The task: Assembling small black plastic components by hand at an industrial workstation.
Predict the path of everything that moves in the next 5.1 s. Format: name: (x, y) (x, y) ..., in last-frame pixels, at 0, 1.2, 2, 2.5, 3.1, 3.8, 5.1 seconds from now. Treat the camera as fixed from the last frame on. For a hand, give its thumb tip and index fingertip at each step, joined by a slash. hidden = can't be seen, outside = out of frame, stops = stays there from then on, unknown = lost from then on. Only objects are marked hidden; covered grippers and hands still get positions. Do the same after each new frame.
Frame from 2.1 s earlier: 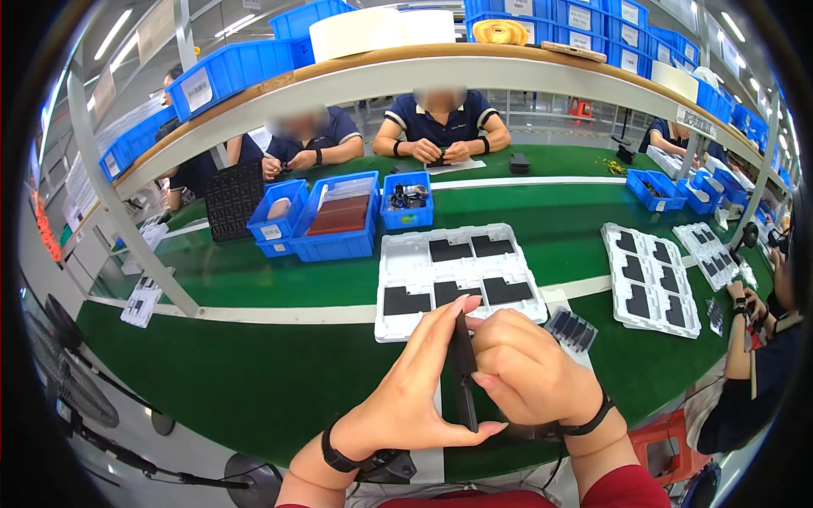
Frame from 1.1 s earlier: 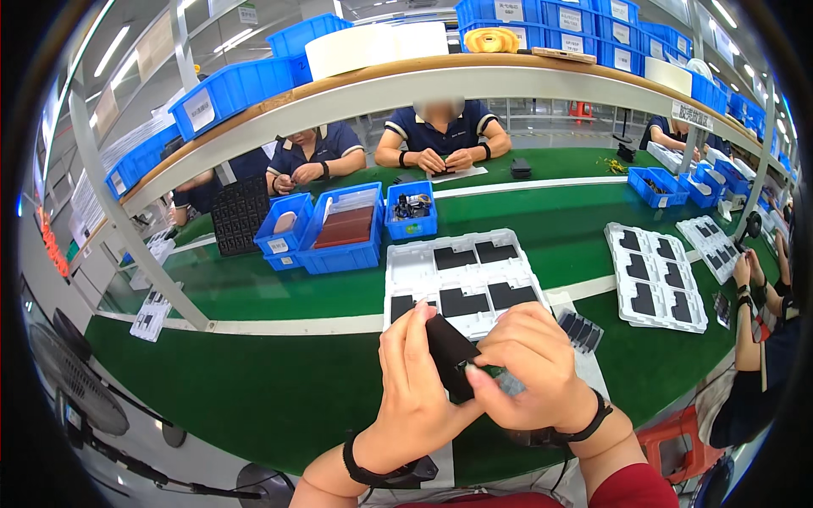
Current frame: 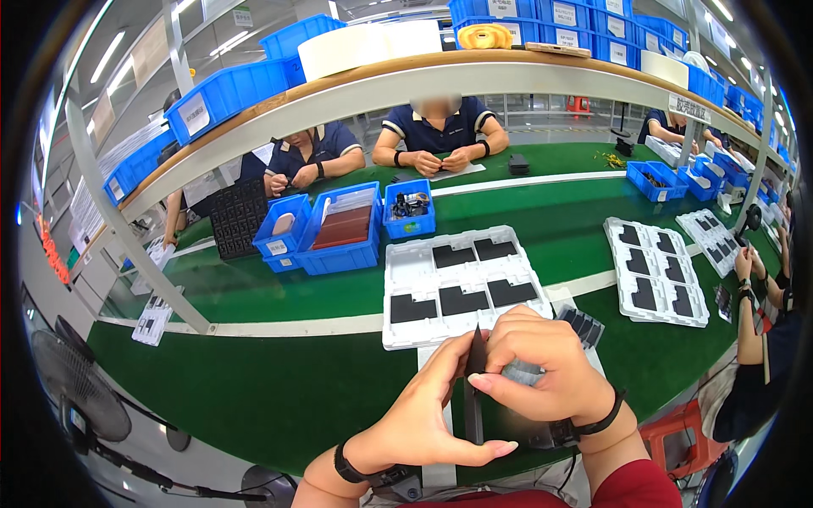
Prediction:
black L-shaped plastic component: (475, 387) (451, 378) (458, 356) (460, 350) (467, 351) (452, 364) (450, 362)
left hand: (506, 452)/(482, 335) (465, 470)/(465, 301) (447, 356)/(447, 311) (443, 359)/(404, 347) (498, 410)/(453, 302) (438, 369)/(415, 319) (433, 376)/(453, 338)
right hand: (482, 384)/(499, 378) (480, 327)/(458, 330) (466, 348)/(470, 345) (473, 343)/(477, 339) (483, 326)/(476, 332) (493, 315)/(449, 318) (476, 360)/(481, 347)

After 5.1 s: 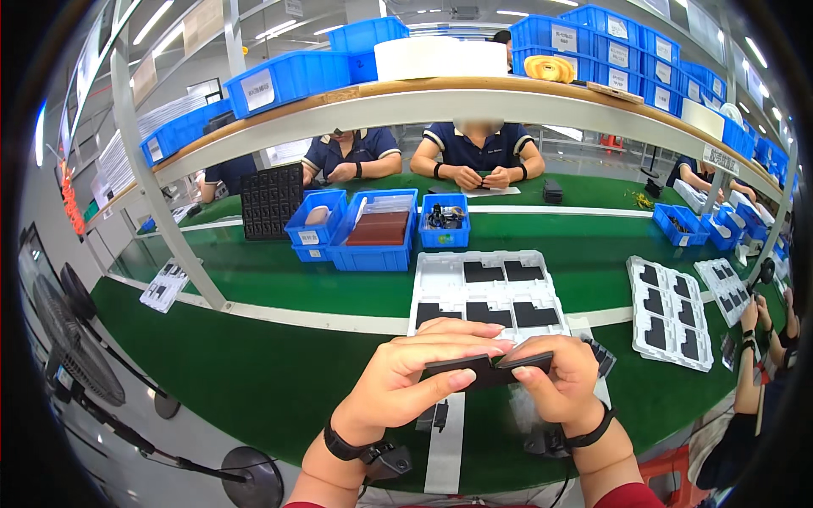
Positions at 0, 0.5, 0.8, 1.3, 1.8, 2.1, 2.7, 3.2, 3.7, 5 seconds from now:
black L-shaped plastic component: (486, 370) (485, 374) (489, 363) (504, 367) (496, 381) (494, 374) (496, 393) (485, 364) (505, 278) (439, 272)
left hand: (473, 380)/(494, 347) (483, 407)/(498, 340) (474, 385)/(491, 347) (477, 376)/(494, 351) (480, 393)/(491, 372) (476, 390)/(488, 368) (482, 397)/(500, 375) (467, 379)/(473, 366) (439, 431)/(441, 388) (450, 424)/(453, 384)
right hand: (508, 371)/(515, 359) (506, 376)/(511, 359) (508, 372)/(513, 352) (514, 378)/(528, 371) (516, 385)/(523, 374) (510, 386)/(522, 377) (509, 401)/(518, 384) (518, 375)/(526, 346) (526, 270)/(525, 278) (448, 284)/(456, 278)

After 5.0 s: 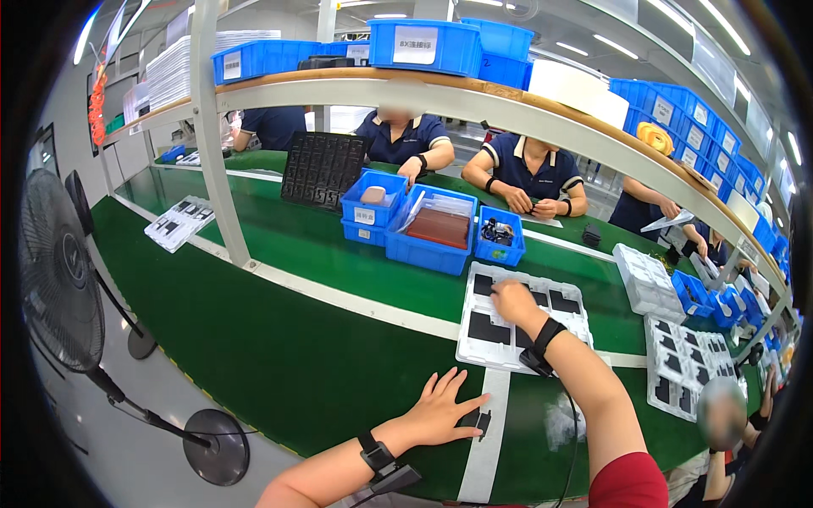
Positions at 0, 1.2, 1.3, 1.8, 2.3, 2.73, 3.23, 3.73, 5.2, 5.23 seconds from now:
black L-shaped plastic component: (539, 298) (539, 298) (539, 298) (539, 298) (539, 298) (539, 298) (539, 298) (531, 291) (531, 407) (531, 407)
small clear sheet with black adhesive strips: (475, 420) (533, 390) (532, 391) (529, 403) (517, 390) (499, 420) (489, 414) stops
clear backing film: hidden hidden hidden (520, 398) (552, 403) hidden hidden hidden hidden hidden
left hand: (481, 433)/(489, 395) (515, 405)/(517, 373) (510, 397)/(507, 378) (505, 404)/(502, 405) (489, 386)/(486, 392) (477, 416)/(471, 409) (478, 414)/(471, 371) (476, 409)/(467, 367) (507, 410)/(525, 389) (509, 410)/(527, 387)
right hand: (492, 297)/(498, 293) (534, 388)/(538, 384) (534, 389)/(539, 385) (524, 400)/(532, 390) (560, 390)/(564, 388) (562, 324)/(569, 322) (544, 309)/(538, 290) (550, 299)/(552, 292) (542, 411)/(529, 415) (542, 411)/(529, 415)

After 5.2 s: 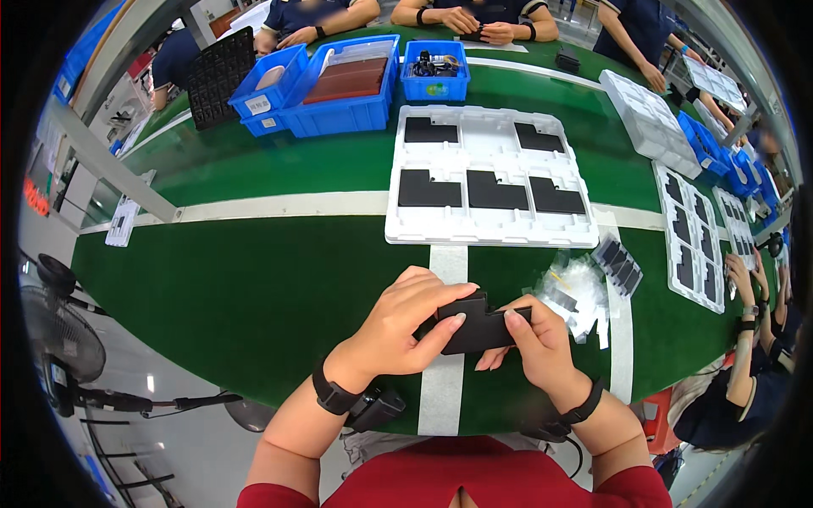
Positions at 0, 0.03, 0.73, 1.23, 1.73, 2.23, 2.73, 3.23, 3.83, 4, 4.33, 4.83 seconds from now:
black L-shaped plastic component: (479, 326) (477, 327) (482, 325) (481, 331) (480, 327) (473, 327) (480, 319) (481, 321) (482, 331) (480, 333) (475, 345) (476, 333)
left hand: (458, 319)/(477, 287) (458, 319)/(478, 286) (437, 292)/(480, 291) (437, 298)/(480, 298) (436, 293)/(474, 265) (430, 291)/(471, 271) (426, 276)/(468, 260) (464, 330)/(459, 266) (471, 332)/(459, 271) (470, 332)/(469, 275) (468, 344)/(480, 299) (474, 335)/(471, 273)
right hand: (514, 314)/(497, 318) (514, 313)/(497, 318) (518, 313)/(498, 322) (507, 326)/(497, 330) (507, 320)/(495, 327) (503, 319)/(487, 328) (510, 313)/(494, 319) (516, 319)/(496, 318) (564, 315)/(460, 313) (570, 309)/(461, 294) (560, 312)/(447, 324) (562, 303)/(459, 315)

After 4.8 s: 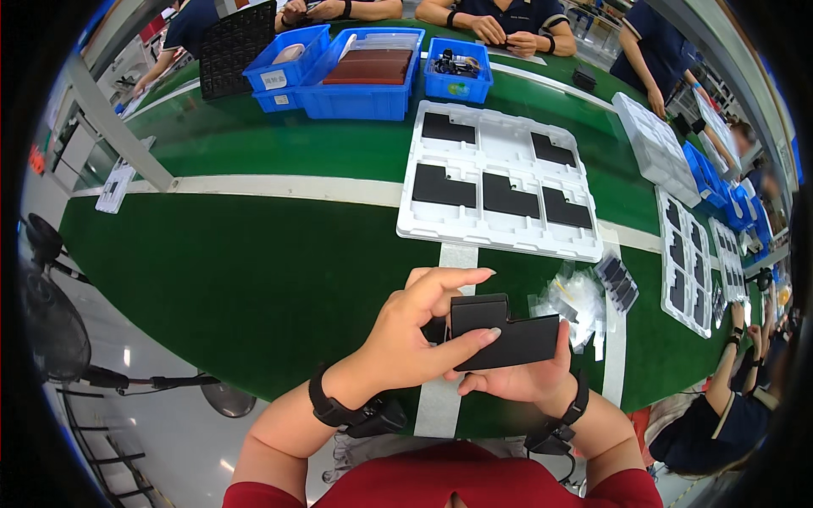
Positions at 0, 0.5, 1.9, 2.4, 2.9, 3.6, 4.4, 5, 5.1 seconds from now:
black L-shaped plastic component: (498, 337) (518, 322) (494, 353) (494, 354) (495, 354) (493, 353) (528, 360) (571, 348) (580, 350)
small clear sheet with black adhesive strips: (434, 330) (434, 330) (434, 330) (434, 330) (434, 330) (434, 330) (441, 327) (459, 364) (459, 364)
left hand: (487, 339)/(491, 276) (466, 326)/(456, 280) (437, 360)/(454, 316) unknown
right hand: (572, 314)/(471, 318) (590, 314)/(490, 304) (489, 395)/(481, 342) (489, 396)/(481, 343) (489, 395)/(481, 342) (488, 393)/(480, 341) (571, 391)/(522, 321) (644, 308)/(542, 313) (654, 311)/(549, 316)

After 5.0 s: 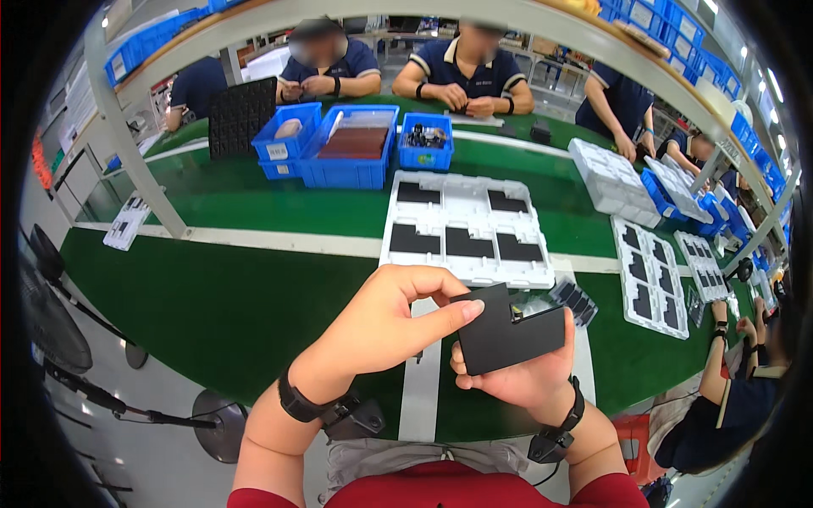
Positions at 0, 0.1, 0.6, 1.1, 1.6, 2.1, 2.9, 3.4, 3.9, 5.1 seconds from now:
black L-shaped plastic component: (504, 333) (508, 330) (505, 283) (473, 325) (502, 275) (477, 296) (483, 309) (490, 285) (509, 304) (503, 281)
left hand: (472, 312)/(470, 312) (484, 315)/(472, 316) (489, 289)/(466, 272) (464, 346)/(450, 164) (497, 298)/(488, 202) (334, 252)/(507, 235) (397, 434)/(518, 231) (520, 382)/(510, 211) (515, 391)/(517, 235) (512, 341)/(498, 222)
right hand: (572, 301)/(478, 310) (579, 300)/(481, 310) (558, 283)/(539, 269) (459, 298)/(414, 335) (514, 276)/(512, 257) (507, 274)/(492, 264) (515, 279)/(484, 274) (519, 245)/(499, 235) (524, 309)/(536, 299) (538, 295)/(552, 289)

